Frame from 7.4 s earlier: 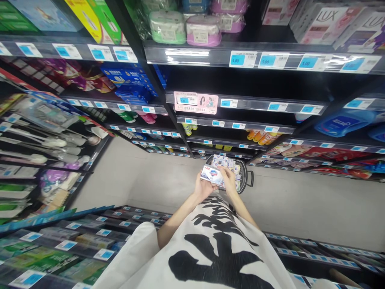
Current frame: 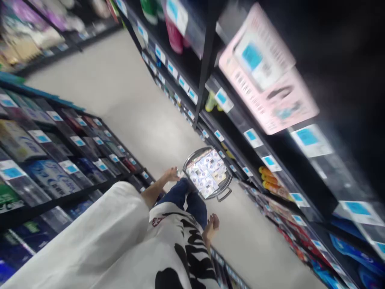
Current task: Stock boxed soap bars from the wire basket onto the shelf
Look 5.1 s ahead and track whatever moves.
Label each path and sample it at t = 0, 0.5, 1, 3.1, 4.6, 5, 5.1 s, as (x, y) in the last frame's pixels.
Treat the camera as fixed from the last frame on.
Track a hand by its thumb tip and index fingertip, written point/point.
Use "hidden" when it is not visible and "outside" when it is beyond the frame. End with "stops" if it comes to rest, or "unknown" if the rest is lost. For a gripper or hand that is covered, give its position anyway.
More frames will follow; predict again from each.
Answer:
white and green soap box: (179, 173) (189, 178) (206, 185) (207, 201) (202, 188) (202, 191) (202, 188)

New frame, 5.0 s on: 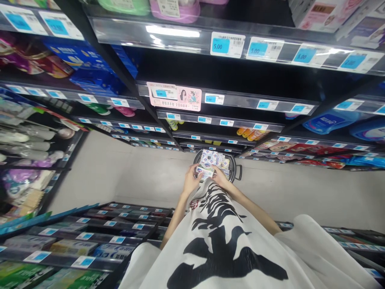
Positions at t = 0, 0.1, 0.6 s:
left hand: (202, 173)/(200, 165) (200, 171)/(198, 165) (192, 170)/(190, 167)

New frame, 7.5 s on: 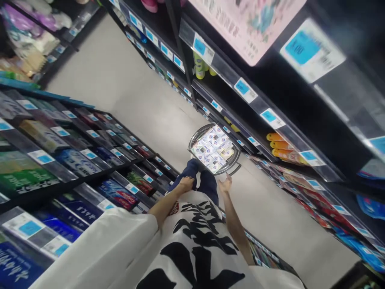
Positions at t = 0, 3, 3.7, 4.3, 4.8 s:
white and pink soap box: hidden (204, 149) (197, 160) (199, 159) (190, 160)
left hand: (193, 184)/(193, 182) (191, 154)/(197, 141) (179, 161)/(187, 144) (183, 164)/(188, 144) (188, 173)/(189, 136)
right hand: (219, 180)/(226, 174) (198, 165)/(205, 159) (213, 168)/(212, 158) (214, 168)/(213, 159) (195, 180)/(197, 167)

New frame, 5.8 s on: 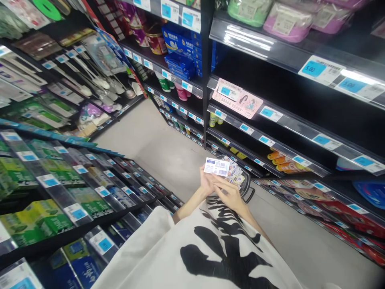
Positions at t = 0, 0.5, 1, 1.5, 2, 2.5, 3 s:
white and pink soap box: (217, 167) (223, 168) (231, 169) (232, 170) (232, 168) (233, 174) (232, 173)
left hand: (209, 163)/(226, 163) (228, 174)/(213, 155) (229, 175)/(222, 159) (227, 175)/(222, 165) (224, 173)/(221, 162) (221, 170)/(225, 165) (222, 170)/(226, 164)
right hand: (216, 188)/(209, 184) (224, 179)/(230, 168) (235, 174)/(235, 169) (233, 176)/(238, 169) (229, 177)/(237, 168) (235, 173)/(226, 176) (235, 172)/(227, 176)

